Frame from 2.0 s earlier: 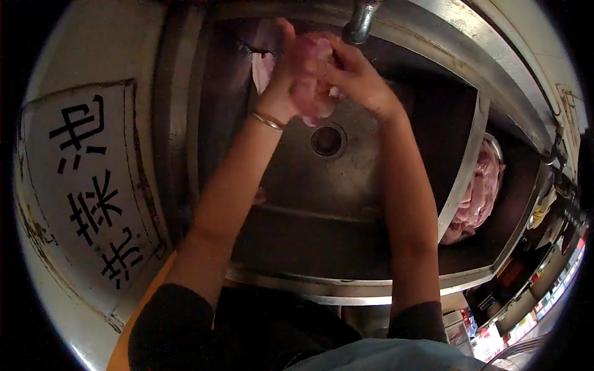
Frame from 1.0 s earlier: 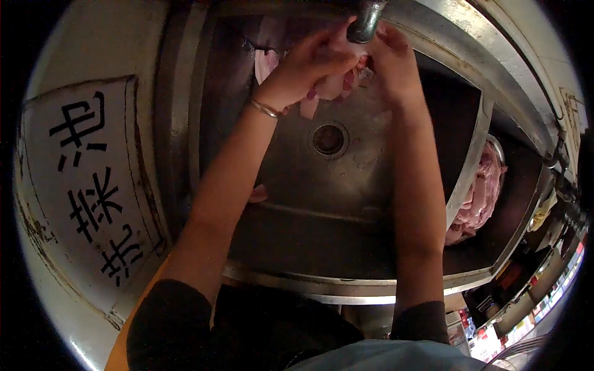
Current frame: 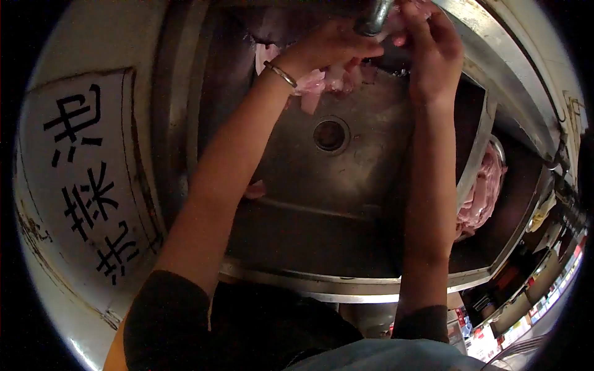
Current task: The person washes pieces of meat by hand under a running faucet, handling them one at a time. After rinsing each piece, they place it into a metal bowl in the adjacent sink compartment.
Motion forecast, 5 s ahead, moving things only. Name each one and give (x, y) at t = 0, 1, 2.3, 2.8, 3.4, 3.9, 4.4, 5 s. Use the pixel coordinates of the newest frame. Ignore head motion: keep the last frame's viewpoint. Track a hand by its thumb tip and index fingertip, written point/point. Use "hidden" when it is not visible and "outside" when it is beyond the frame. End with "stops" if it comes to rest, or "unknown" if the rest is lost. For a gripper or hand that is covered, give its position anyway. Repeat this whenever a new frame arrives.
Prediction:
pink raw pork strip: (382, 35) (346, 44) (396, 40) (360, 53) (443, 86) (492, 195) stops
long fatty raw pork strip: hidden hidden hidden hidden hidden (341, 72) (336, 70) (308, 55)
left hand: (376, 55)/(377, 36) (341, 60)/(343, 39) (362, 46)/(357, 33) (358, 50)/(354, 49) (342, 49)/(338, 56) (320, 90)/(326, 71) (325, 75)/(324, 67) (299, 45)/(302, 38)
right hand: outside (376, 30)/(363, 27) (426, 28)/(409, 17) (397, 54)/(382, 46) (472, 95)/(465, 88) (481, 213)/(488, 209) (470, 182)/(473, 171) (331, 66)/(335, 54)

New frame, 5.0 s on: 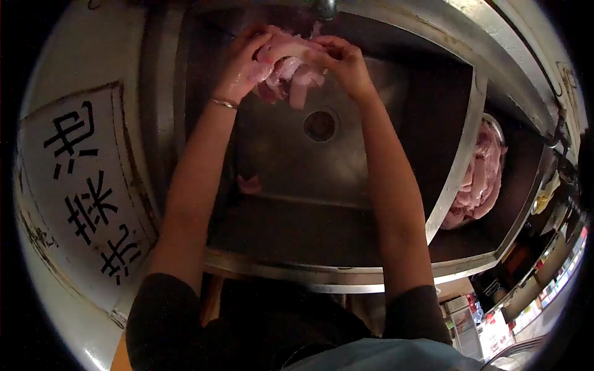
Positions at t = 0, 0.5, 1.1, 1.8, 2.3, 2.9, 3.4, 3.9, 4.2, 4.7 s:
long fatty raw pork strip: (286, 48) (294, 43) (315, 35) (315, 39) (315, 38) (302, 17) (297, 29) (292, 46) (304, 35) (340, 29)
left hand: (274, 40)/(277, 32) (287, 33)/(297, 33) (308, 15)/(310, 18) (306, 12)/(312, 16) (305, 11)/(313, 12) (314, 33)/(310, 18) (313, 53)/(311, 37) (291, 27)/(307, 28) (291, 2)/(326, 9) (335, 16)/(340, 18)
right hand: (310, 56)/(314, 44) (306, 40)/(306, 42) (321, 32)/(318, 27) (320, 36)/(318, 21) (320, 36)/(319, 26) (314, 18)/(314, 19) (287, 15)/(287, 2) (331, 21)/(324, 9) (314, 7)/(308, 1) outside

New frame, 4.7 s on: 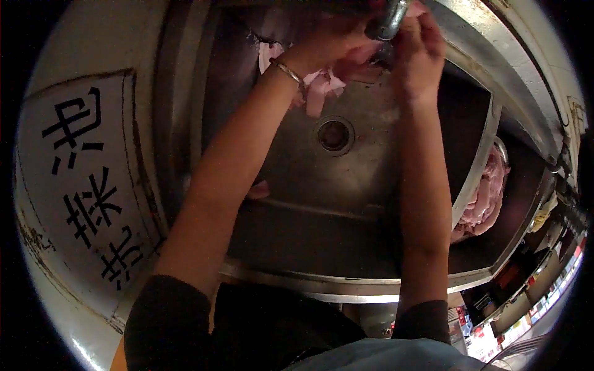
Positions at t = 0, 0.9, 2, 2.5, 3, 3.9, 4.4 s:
long fatty raw pork strip: (376, 45) (387, 59) (344, 39) (323, 51) (341, 70) (370, 56) (389, 84)
left hand: (374, 31)/(374, 32) (351, 71)/(346, 69) (342, 59)/(353, 61) (302, 43)/(311, 23) (321, 58)/(324, 52) (330, 54)/(333, 52) (329, 46)/(343, 50)
right hand: (404, 9)/(395, 7) (470, 40)/(457, 16) (375, 60)/(381, 43) (354, 71)/(359, 61) (361, 51)/(352, 52) (401, 17)/(387, 18) (419, 59)/(407, 51)

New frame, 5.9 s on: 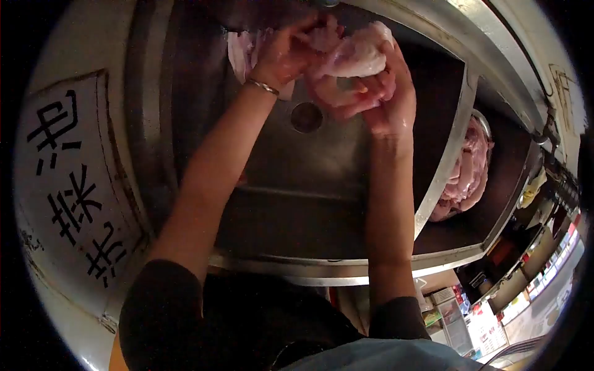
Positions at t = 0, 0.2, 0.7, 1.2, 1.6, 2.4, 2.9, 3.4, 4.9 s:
long fatty raw pork strip: (353, 63) (353, 73) (377, 78) (432, 100) (495, 198) (454, 176) stops
wide pale raw pork slab: hidden hidden hidden hidden (262, 55) (292, 38) (236, 36) (235, 41) (226, 36)
left hand: (310, 18)/(329, 16) (311, 16)/(326, 19) (336, 24)/(351, 24) (320, 21)/(324, 24) (275, 76)/(277, 58) (274, 33)/(287, 26) (223, 17)/(235, 0) (213, 34)/(223, 23) (200, 11)/(219, 2)
right hand: (393, 45)/(377, 30) (392, 56)/(375, 39) (422, 66)/(399, 45) (478, 108)/(468, 121) (515, 224)/(506, 216) (467, 203)/(472, 196) (248, 32)/(251, 31) (262, 6)/(263, 3) (252, 8)/outside

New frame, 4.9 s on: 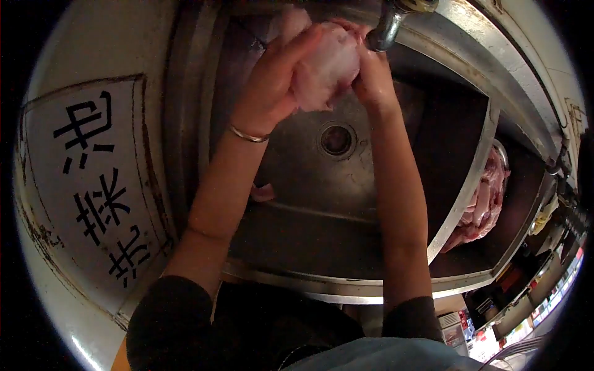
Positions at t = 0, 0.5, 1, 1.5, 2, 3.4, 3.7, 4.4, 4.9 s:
wide pale raw pork slab: (323, 63) (301, 59) (340, 68) (335, 60) (327, 76) (342, 65) (355, 65) (340, 62) (368, 69)
left hand: (312, 34)/(326, 29) (258, 35)/(281, 23) (311, 74)/(311, 60) (321, 50)/(338, 47) (327, 63)/(333, 54) (356, 50)/(359, 46) (365, 42)/(363, 33) (314, 35)/(328, 35) (341, 22)/(353, 29)
right hand: (347, 40)/(339, 28) (358, 60)/(348, 61) (380, 44)/(367, 29) (355, 62)/(360, 44) (351, 48)/(346, 47) (358, 59)/(364, 34) (382, 43)/(388, 20) (360, 46)/(359, 23) (387, 61)/(386, 32)

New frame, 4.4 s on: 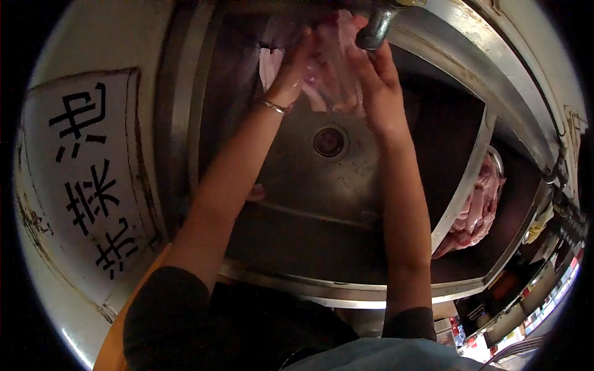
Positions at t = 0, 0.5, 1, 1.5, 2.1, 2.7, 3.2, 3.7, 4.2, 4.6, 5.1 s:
wide pale raw pork slab: (336, 65) (363, 72) (374, 76) (369, 64) (358, 45) (370, 63) (383, 78) (376, 97) (361, 77) (327, 92) (347, 57)
left hand: (312, 37)/(326, 38) (340, 26)/(351, 32) (344, 52)/(346, 47) (350, 67)/(361, 58) (357, 87)/(347, 63) (342, 83)/(342, 72) (354, 53)/(369, 53) (356, 49)/(360, 45) (373, 57)/(386, 63) (354, 47)/(361, 29) (357, 51)/(355, 23)
right hand: (356, 49)/(356, 27) (382, 65)/(383, 36) (411, 56)/(417, 25) (396, 47)/(409, 18) (374, 40)/(388, 13) (396, 50)/(413, 21) (428, 75)/(428, 47) (423, 122)/(426, 99) (362, 104)/(382, 80) (342, 61)/(341, 61) (369, 30)/(362, 32)

